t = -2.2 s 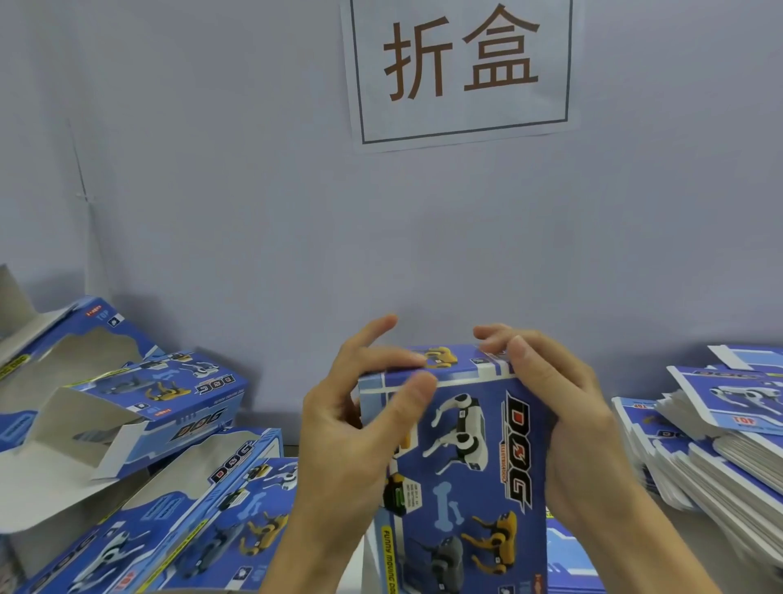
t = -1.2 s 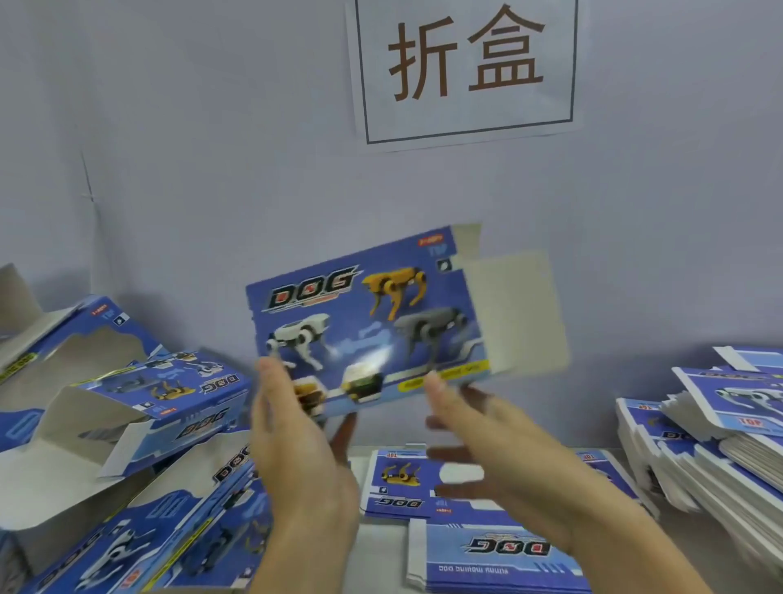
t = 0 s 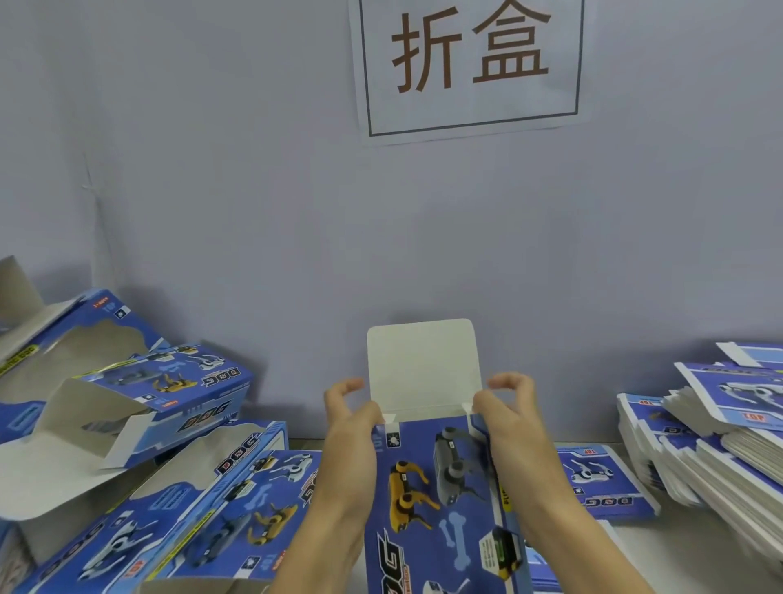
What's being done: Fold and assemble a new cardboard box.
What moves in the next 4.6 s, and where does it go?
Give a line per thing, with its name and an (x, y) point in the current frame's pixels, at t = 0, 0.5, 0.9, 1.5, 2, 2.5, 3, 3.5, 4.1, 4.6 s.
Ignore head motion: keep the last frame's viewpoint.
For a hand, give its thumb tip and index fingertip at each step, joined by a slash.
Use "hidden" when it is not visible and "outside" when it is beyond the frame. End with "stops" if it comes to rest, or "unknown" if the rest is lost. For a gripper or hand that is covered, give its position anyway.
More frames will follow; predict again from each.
blue robot dog cardboard box: (440, 514) (443, 512) (496, 453) (445, 533) (450, 518) (444, 463) (435, 508) (437, 501) (472, 455) (323, 241)
left hand: (380, 408)/(383, 383) (353, 390)/(384, 405) (358, 363)/(388, 364) (405, 413)/(402, 392) (374, 398)/(368, 378) (391, 352)/(399, 331) (383, 398)/(386, 380) (398, 389)/(398, 398) (455, 467)/(416, 390) (329, 388)/(334, 315)
right hand: (470, 399)/(464, 384) (485, 384)/(455, 390) (527, 357)/(487, 360) (463, 403)/(451, 392) (459, 399)/(439, 380) (483, 370)/(466, 335) (465, 404)/(465, 393) (462, 383)/(455, 395) (583, 352)/(547, 358) (602, 423)/(576, 405)

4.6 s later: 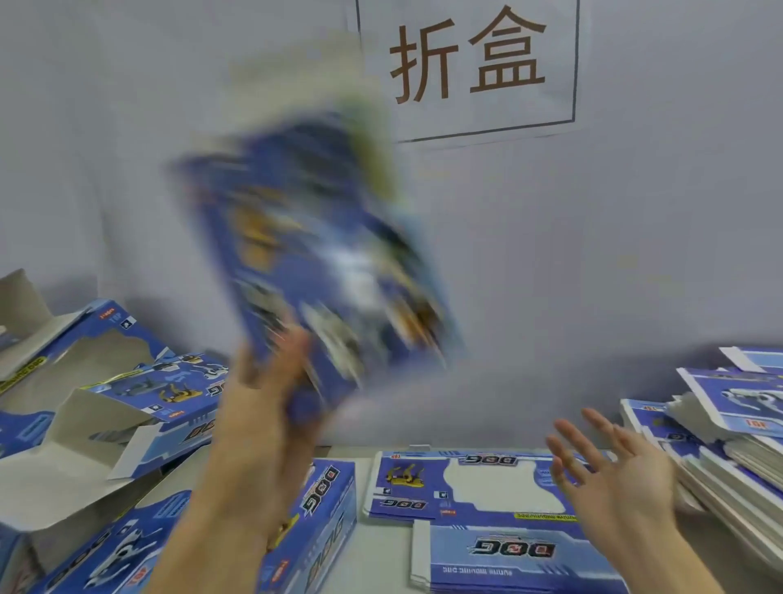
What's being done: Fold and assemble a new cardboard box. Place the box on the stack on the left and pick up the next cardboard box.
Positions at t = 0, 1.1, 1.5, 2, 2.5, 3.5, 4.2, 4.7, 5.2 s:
blue robot dog cardboard box: (502, 517) (502, 482) (473, 369) (437, 415) (428, 415) (473, 437) (497, 435) (471, 443) (466, 462)
left hand: (326, 403)/(333, 328) (422, 453)/(422, 428) (386, 382)/(336, 351) (478, 398)/(377, 340) (438, 395)/(346, 346) (515, 472)/(399, 338) (467, 404)/(389, 308) (463, 386)/(399, 316) (450, 390)/(406, 354)
right hand: (604, 430)/(578, 412) (470, 509)/(457, 503) (573, 324)/(554, 344) (476, 356)/(501, 344) (488, 360)/(482, 365) (528, 323)/(567, 382) (497, 401)/(487, 334) (498, 350)/(528, 283) (492, 343)/(478, 350)

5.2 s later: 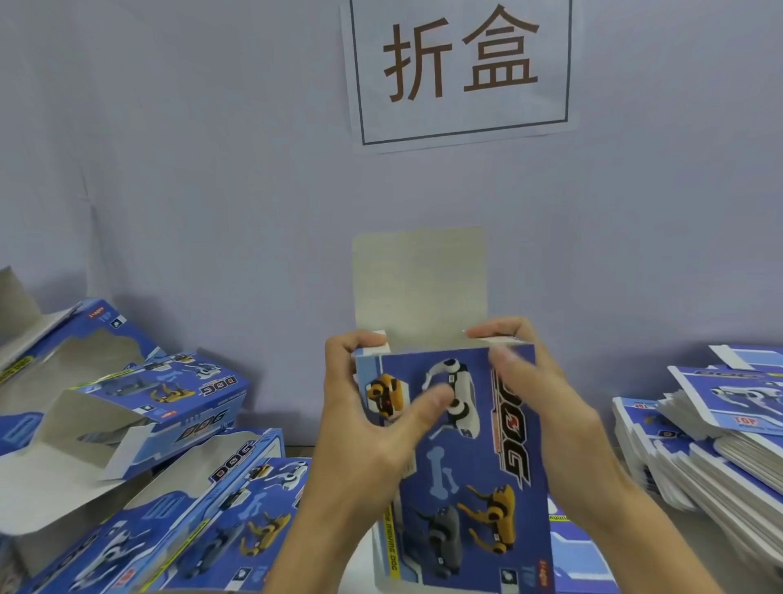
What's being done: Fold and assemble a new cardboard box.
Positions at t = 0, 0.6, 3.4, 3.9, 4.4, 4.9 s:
blue robot dog cardboard box: (455, 459) (447, 470) (478, 528) (503, 529) (489, 474) (469, 446)
left hand: (442, 388)/(398, 352) (352, 344)/(391, 337) (397, 430)/(400, 428) (402, 435)/(403, 428) (327, 368)/(320, 368) (460, 359)/(351, 277)
right hand: (484, 341)/(470, 349) (503, 345)/(480, 348) (450, 434)/(441, 423) (459, 425)/(450, 405) (511, 393)/(490, 390) (473, 393)/(491, 307)

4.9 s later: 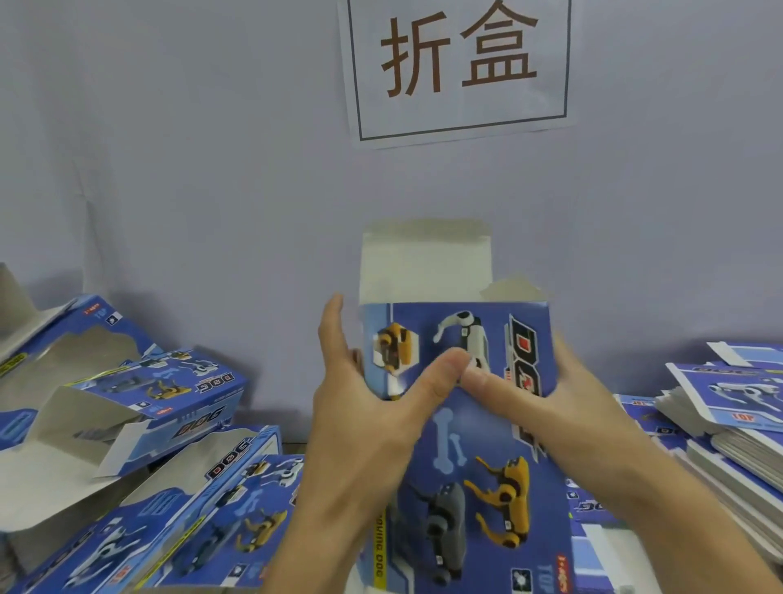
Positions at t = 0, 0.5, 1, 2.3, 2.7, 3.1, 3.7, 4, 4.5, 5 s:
blue robot dog cardboard box: (465, 441) (464, 448) (450, 473) (453, 462) (445, 460) (434, 441) (417, 325) (470, 366) (416, 500) (427, 484)
left hand: (456, 353)/(347, 272) (458, 358)/(407, 332) (379, 359)/(371, 302) (391, 340)/(425, 352) (374, 377)/(401, 347) (406, 373)/(405, 340) (337, 346)/(320, 344) (355, 350)/(335, 340) (323, 359)/(342, 356) (345, 370)/(365, 338)
right hand: (469, 388)/(488, 302) (522, 300)/(467, 293) (501, 344)/(466, 309) (499, 349)/(471, 351) (482, 360)/(456, 340) (561, 334)/(534, 321) (466, 347)/(445, 379) (510, 352)/(531, 320) (444, 386)/(433, 360) (468, 380)/(447, 340)

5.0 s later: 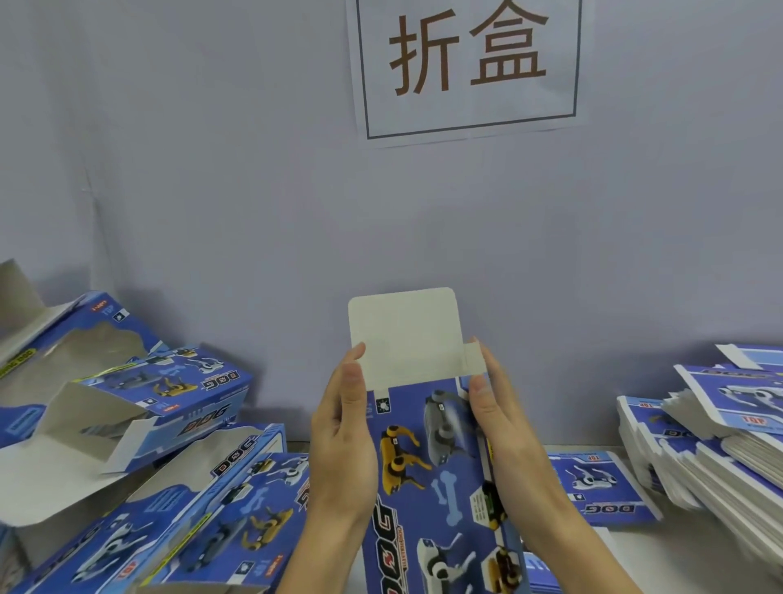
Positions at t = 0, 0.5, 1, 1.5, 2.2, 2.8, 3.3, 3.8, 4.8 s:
blue robot dog cardboard box: (434, 484) (455, 517) (503, 507) (492, 485) (486, 455) (508, 458) (480, 500) (497, 494) (494, 467)
left hand: (353, 369)/(373, 337) (377, 399)/(424, 405) (436, 403)/(451, 365) (420, 415)/(411, 373) (413, 425)/(446, 419) (440, 385)/(440, 383) (444, 426)/(442, 406) (466, 448)/(468, 422) (451, 486)/(442, 415)
right hand: (476, 379)/(455, 339) (492, 420)/(472, 439) (544, 418)/(556, 385) (548, 437)/(534, 371) unknown

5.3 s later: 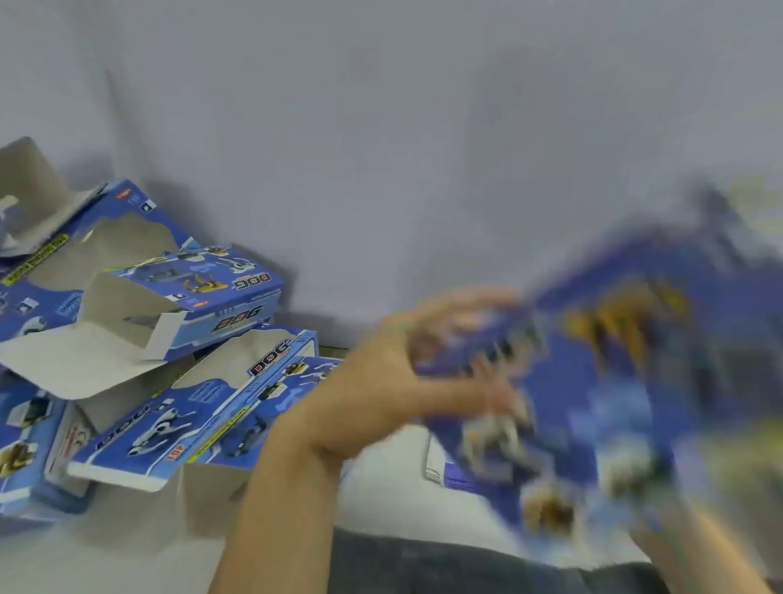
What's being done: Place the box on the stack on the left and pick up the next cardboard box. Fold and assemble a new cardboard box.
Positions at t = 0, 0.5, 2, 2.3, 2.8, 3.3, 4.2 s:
blue robot dog cardboard box: hidden hidden (537, 342) (533, 345) (530, 330) (529, 328) (569, 346)
left hand: (519, 399)/(530, 301) (480, 375)/(472, 339) (479, 279)/(458, 270) (543, 297)/(449, 244) (526, 300)/(442, 282) (549, 323)/(431, 269) (596, 351)/(514, 188)
right hand: (612, 412)/(595, 384) (518, 428)/(518, 403) (638, 314)/(635, 307) (613, 330)/(624, 298) (604, 319)/(632, 292) (597, 322)/(627, 292) (679, 278)/(643, 305)

